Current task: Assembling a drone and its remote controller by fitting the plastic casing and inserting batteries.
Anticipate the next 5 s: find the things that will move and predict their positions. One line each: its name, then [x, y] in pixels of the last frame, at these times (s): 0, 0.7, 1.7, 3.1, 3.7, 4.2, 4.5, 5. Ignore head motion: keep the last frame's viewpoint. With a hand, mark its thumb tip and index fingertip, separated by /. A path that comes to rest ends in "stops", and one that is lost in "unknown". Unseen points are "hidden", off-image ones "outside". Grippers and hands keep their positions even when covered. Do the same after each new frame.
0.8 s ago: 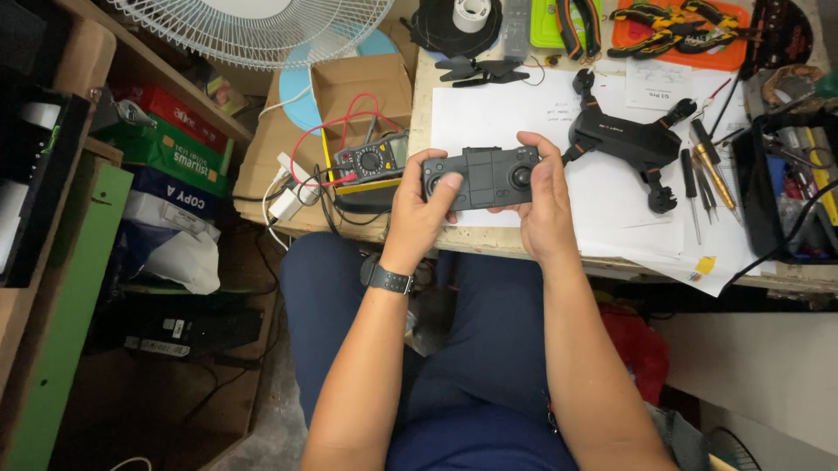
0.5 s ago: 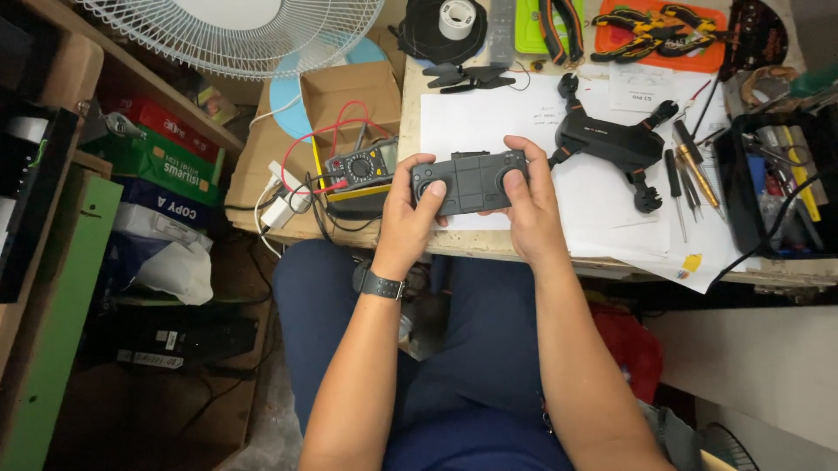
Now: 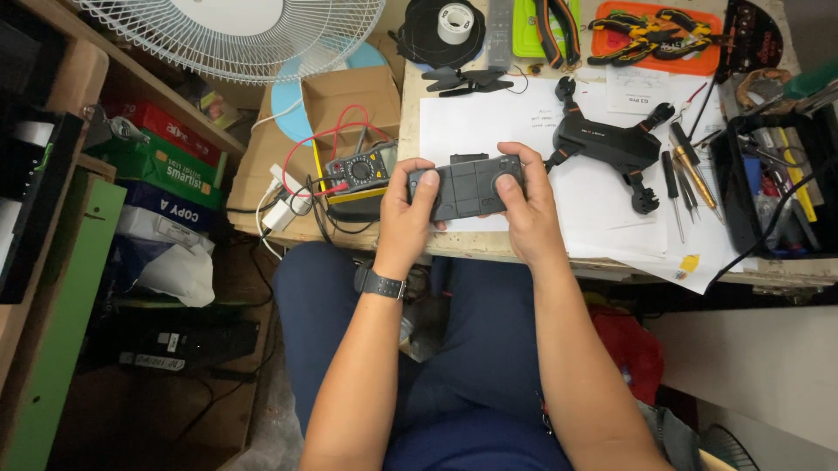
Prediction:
dark gray drone remote controller: [466, 187] [468, 184] [459, 183] [468, 207] [477, 217] [479, 224] [478, 234] [482, 225]
left hand: [430, 175]/[433, 168] [427, 167]/[441, 165] [407, 152]/[430, 172] [421, 168]/[444, 176] [441, 182]/[458, 179] [441, 183]/[462, 180] [442, 189]/[461, 190] [435, 180]/[451, 157]
right hand: [507, 173]/[506, 149] [513, 163]/[505, 149] [464, 194]/[465, 186] [479, 194]/[479, 170] [510, 170]/[504, 163] [509, 171]/[509, 151] [547, 155]/[541, 151] [521, 172]/[519, 158]

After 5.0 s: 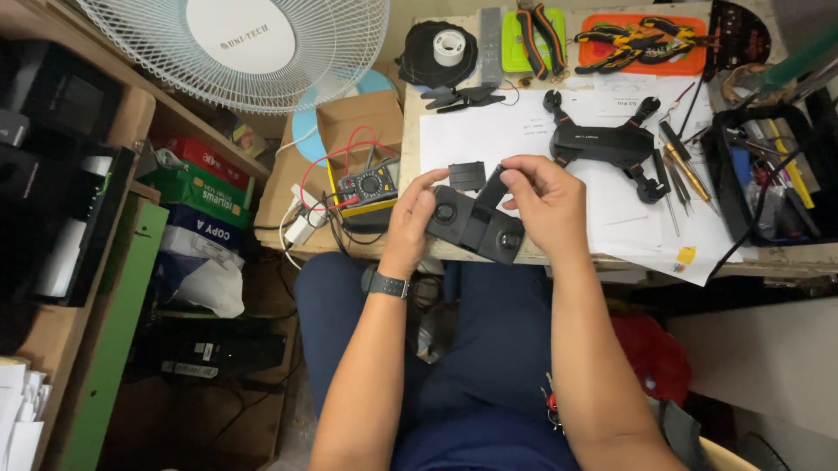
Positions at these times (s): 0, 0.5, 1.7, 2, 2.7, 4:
dark gray drone remote controller: [475, 225] [489, 229] [493, 232] [487, 229] [494, 234] [504, 216]
left hand: [428, 185]/[444, 165] [487, 240]/[462, 189] [491, 250]/[472, 192] [486, 246]/[463, 190] [492, 251]/[475, 193] [488, 246]/[453, 180]
right hand: [509, 174]/[506, 162] [542, 160]/[540, 153] [543, 160]/[561, 142] [524, 180]/[528, 160] [535, 162]/[555, 143] [521, 170]/[516, 152]

